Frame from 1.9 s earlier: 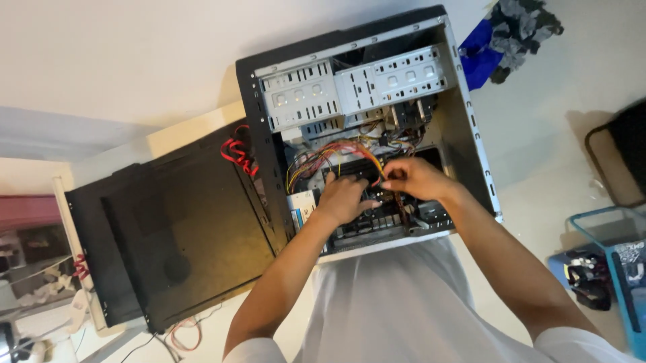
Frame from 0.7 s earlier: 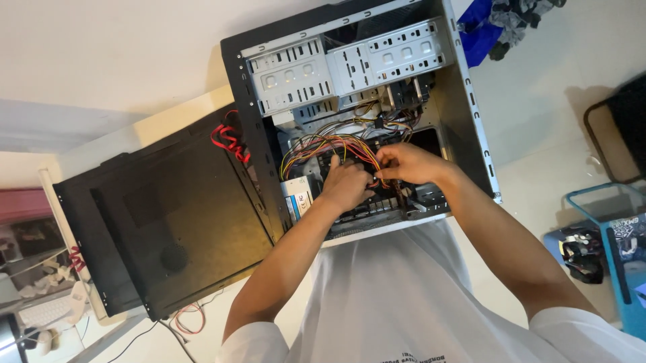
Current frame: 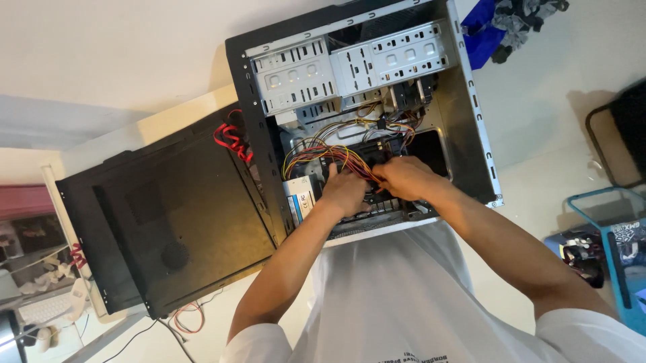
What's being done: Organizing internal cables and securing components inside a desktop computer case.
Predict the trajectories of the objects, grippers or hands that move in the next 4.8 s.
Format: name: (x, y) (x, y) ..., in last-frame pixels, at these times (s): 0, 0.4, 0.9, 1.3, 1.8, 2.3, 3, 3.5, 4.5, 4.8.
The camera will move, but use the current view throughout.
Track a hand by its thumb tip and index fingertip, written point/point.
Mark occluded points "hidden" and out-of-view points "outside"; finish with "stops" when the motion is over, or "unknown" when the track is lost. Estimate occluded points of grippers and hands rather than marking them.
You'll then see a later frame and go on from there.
left hand: (367, 210)/(362, 197) (367, 211)/(361, 199) (372, 204)/(367, 198) (385, 211)/(379, 215) (388, 215)/(399, 196) (376, 210)/(370, 207) (376, 206)/(362, 211) (375, 212)/(367, 217) (389, 225)/(379, 216) (391, 220)/(380, 216)
right hand: (382, 185)/(378, 178) (380, 184)/(374, 174) (381, 183)/(379, 175) (380, 161)/(381, 157) (382, 156)/(384, 155) (393, 180)/(397, 161) (387, 184)/(388, 182) (384, 179)/(385, 180) (378, 182)/(379, 182) (378, 180)/(378, 183)

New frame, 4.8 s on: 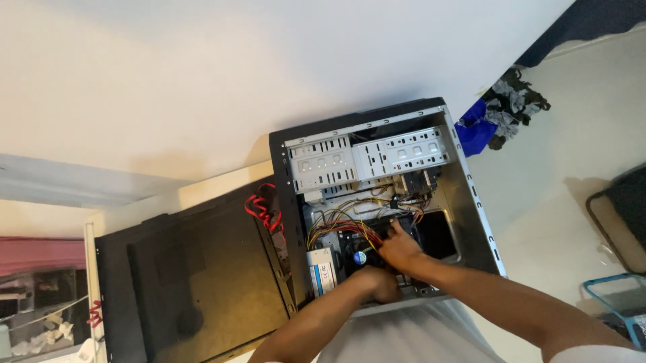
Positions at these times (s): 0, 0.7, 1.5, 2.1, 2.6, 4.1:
bundle of red, yellow and black power cables: (355, 228) (351, 228) (371, 234) (353, 230) (354, 239) (360, 264)
left hand: (404, 294)/(392, 289) (382, 248)/(380, 252) (375, 226)/(375, 223) (332, 206)/(342, 216) (343, 221)/(340, 214) (363, 256)/(346, 236)
right hand: (390, 254)/(389, 256) (389, 269)/(388, 249) (385, 269)/(392, 257) (354, 246)/(362, 219) (369, 253)/(369, 253) (368, 286)/(368, 286)

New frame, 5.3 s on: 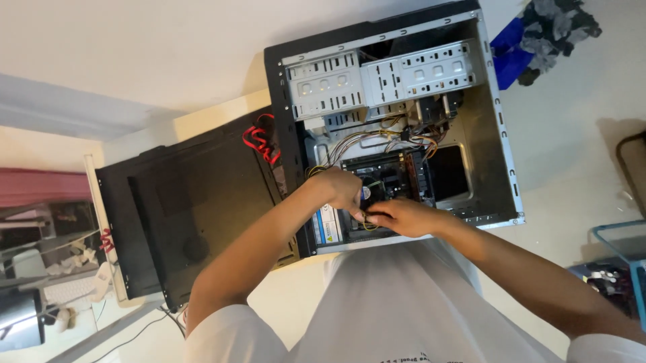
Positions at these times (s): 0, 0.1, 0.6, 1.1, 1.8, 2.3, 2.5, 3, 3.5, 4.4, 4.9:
bundle of red, yellow and black power cables: (363, 217) (366, 216) (355, 210) (353, 213) (356, 215) (363, 220) (355, 189) (375, 220) (377, 222) (351, 208) (347, 210)
left hand: (363, 223)/(351, 212) (363, 219)/(351, 210) (355, 201)/(348, 193) (344, 200)/(338, 193) (359, 184)/(353, 187) (353, 190)/(359, 177) (362, 215)/(362, 216) (360, 219)/(357, 223) (361, 222)/(360, 227) (345, 189)/(336, 179) (333, 194)/(331, 181)
right hand: (371, 219)/(374, 224) (376, 222)/(377, 214) (369, 223)/(377, 228) (367, 224)/(377, 226) (368, 220)/(372, 183) (375, 215)/(369, 178) (369, 204)/(355, 173) (389, 209)/(370, 163) (387, 203)/(369, 167) (385, 202)/(368, 172) (372, 219)/(356, 206)

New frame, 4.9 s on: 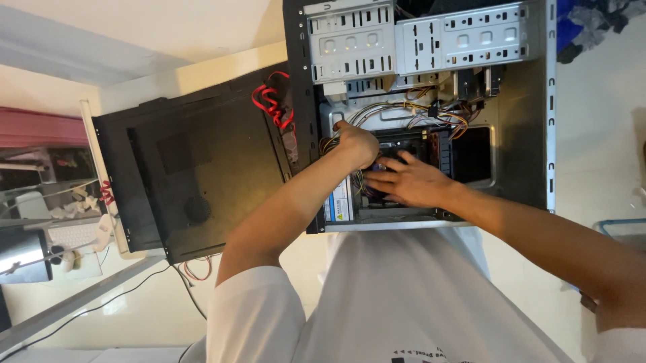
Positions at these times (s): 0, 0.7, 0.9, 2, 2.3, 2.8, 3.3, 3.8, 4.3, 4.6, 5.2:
bundle of red, yellow and black power cables: (360, 187) (357, 190) (358, 190) (361, 190) (362, 192) (362, 189) (363, 186) (376, 194) (384, 200) (382, 196) (361, 184)
left hand: (346, 167)/(345, 152) (356, 159)/(359, 148) (361, 143)/(363, 141) (364, 136)/(364, 137) (366, 152)/(362, 139) (361, 144)/(360, 139) (362, 146)/(360, 136) (370, 167)/(371, 146) (365, 189)/(364, 187) (360, 180)/(360, 183) (357, 169)/(353, 155)
right hand: (386, 198)/(371, 183) (368, 189)/(359, 183) (365, 192)/(360, 186) (363, 194)/(369, 148) (367, 193)/(368, 146) (365, 189)/(365, 148) (364, 188)/(366, 147) (405, 181)/(407, 158) (403, 189)/(408, 181) (402, 176)/(394, 163) (384, 184)/(366, 182)

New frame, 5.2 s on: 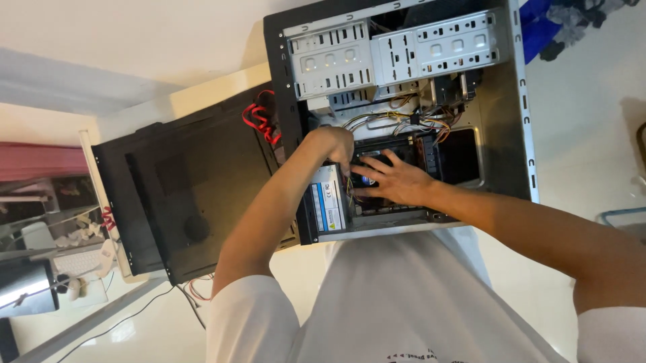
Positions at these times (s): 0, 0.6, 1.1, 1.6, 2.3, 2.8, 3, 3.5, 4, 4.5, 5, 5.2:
bundle of red, yellow and black power cables: (352, 192) (351, 195) (353, 197) (352, 198) (354, 199) (357, 200) (357, 198) (371, 204) stops
left hand: (348, 178)/(344, 164) (347, 182)/(344, 169) (347, 183)/(346, 165) (346, 187)/(346, 175) (347, 188)/(347, 174) (350, 187)/(349, 170) (342, 185)/(347, 166) (353, 196)/(351, 198) (361, 206)/(351, 195) (365, 210)/(353, 197) stops
right hand: (375, 190)/(356, 189) (370, 201)/(372, 201) (385, 214)/(357, 201) (379, 214)/(384, 216) (384, 209)/(372, 208) (383, 210)/(384, 210) (387, 208)/(368, 200) (385, 208)/(373, 201) (386, 212)/(387, 210) (381, 204)/(389, 211) (375, 206)/(385, 213) (382, 202)/(394, 211)

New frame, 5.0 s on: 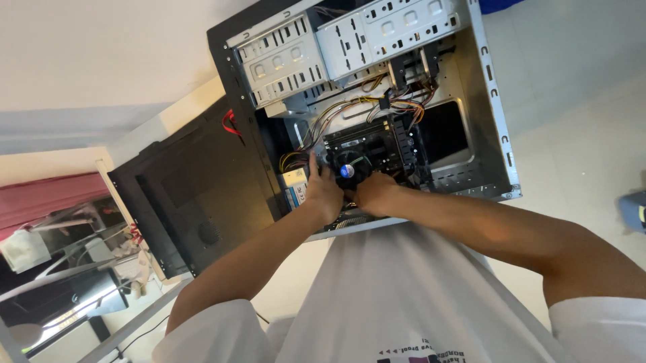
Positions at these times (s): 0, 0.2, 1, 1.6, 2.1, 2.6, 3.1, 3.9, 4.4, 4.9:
bundle of red, yellow and black power cables: (349, 202) (350, 202) (351, 202) (351, 200) (362, 193) stops
open black desktop computer case: (361, 106) (361, 106) (361, 106) (361, 106) (361, 106) (361, 106) (361, 106) (378, 105) (375, 111) (367, 105)
left hand: (342, 207)/(333, 194) (345, 207)/(333, 194) (346, 209)/(334, 195) (341, 206)/(335, 197) (341, 190)/(338, 185) (314, 213)/(299, 201) (356, 234)/(350, 236) (352, 234)/(347, 224) (281, 215)/(267, 201) (282, 212)/(264, 202)
right hand: (360, 200)/(372, 205) (361, 198)/(376, 205) (364, 197)/(374, 197) (357, 197)/(369, 195) (396, 165)/(374, 154) (520, 85)/(528, 60) (483, 100)/(477, 84) (483, 98)/(483, 96) (465, 82)/(491, 119) (466, 84)/(483, 100)

